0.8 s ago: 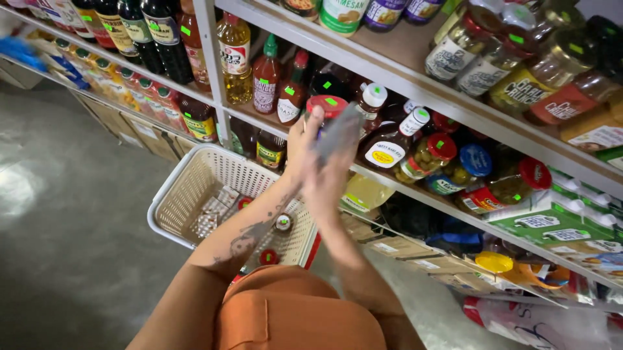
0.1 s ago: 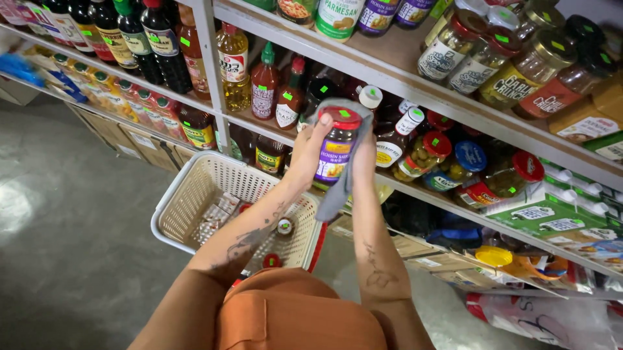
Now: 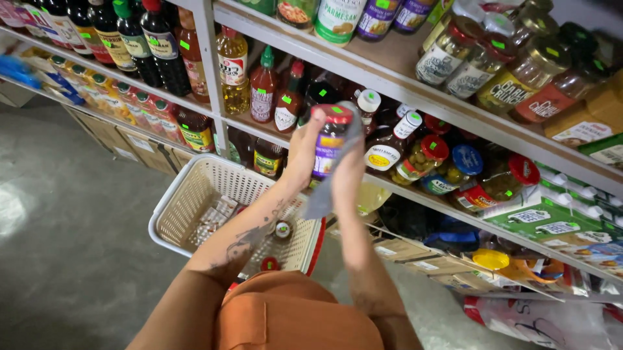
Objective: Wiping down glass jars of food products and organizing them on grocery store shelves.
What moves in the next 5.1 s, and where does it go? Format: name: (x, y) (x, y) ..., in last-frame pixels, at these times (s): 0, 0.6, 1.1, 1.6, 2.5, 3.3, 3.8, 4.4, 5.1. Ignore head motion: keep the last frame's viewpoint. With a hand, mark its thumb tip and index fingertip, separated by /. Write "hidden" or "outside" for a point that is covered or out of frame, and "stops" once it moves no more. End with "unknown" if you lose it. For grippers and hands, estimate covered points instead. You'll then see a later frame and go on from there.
red-lidded hoisin sauce jar with purple label: (329, 142) (333, 133) (331, 141) (326, 135) (324, 141) (329, 138) (330, 151) (344, 137) (343, 138)
gray cleaning cloth: (336, 170) (320, 182) (337, 178) (321, 188) (320, 192) (311, 192) (348, 173) (327, 181) (324, 186)
left hand: (318, 116)/(335, 127) (323, 120)/(322, 107) (331, 127)/(332, 110) (325, 127)/(327, 109) (339, 146)/(326, 115) (329, 128)/(326, 100) (337, 138)/(332, 118) (340, 137)/(330, 103) (348, 136)/(331, 97)
right hand: (355, 133)/(343, 125) (354, 147)/(341, 134) (359, 122)/(344, 113) (351, 130)/(337, 118) (347, 150)/(349, 134) (356, 144)/(335, 131) (354, 125)/(350, 113) (369, 151)/(353, 133) (369, 151)/(354, 133)

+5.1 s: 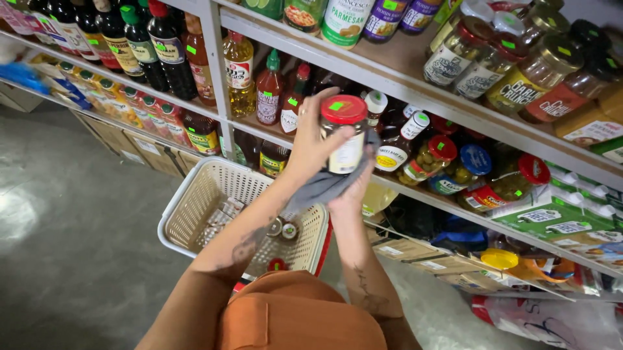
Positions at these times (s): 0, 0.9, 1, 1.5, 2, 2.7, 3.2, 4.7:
red-lidded hoisin sauce jar with purple label: (344, 134) (324, 163) (328, 161) (327, 146) (333, 152) (331, 139) (442, 55) (427, 32)
gray cleaning cloth: (326, 183) (331, 129) (345, 129) (346, 158) (354, 156) (359, 174) (395, 129) (395, 97)
left hand: (349, 132)/(331, 93) (310, 113)/(340, 121) (312, 116)/(338, 127) (306, 106)/(331, 119) (319, 119)/(334, 114) (308, 97)/(336, 106) (425, 48)/(424, 12) (405, 50)/(392, 55)
right hand: (371, 147)/(355, 129) (321, 143)/(320, 118) (340, 131)/(346, 104) (348, 143)/(349, 121) (354, 137)/(352, 119) (374, 162)/(380, 147) (388, 86)/(446, 60) (412, 63)/(420, 65)

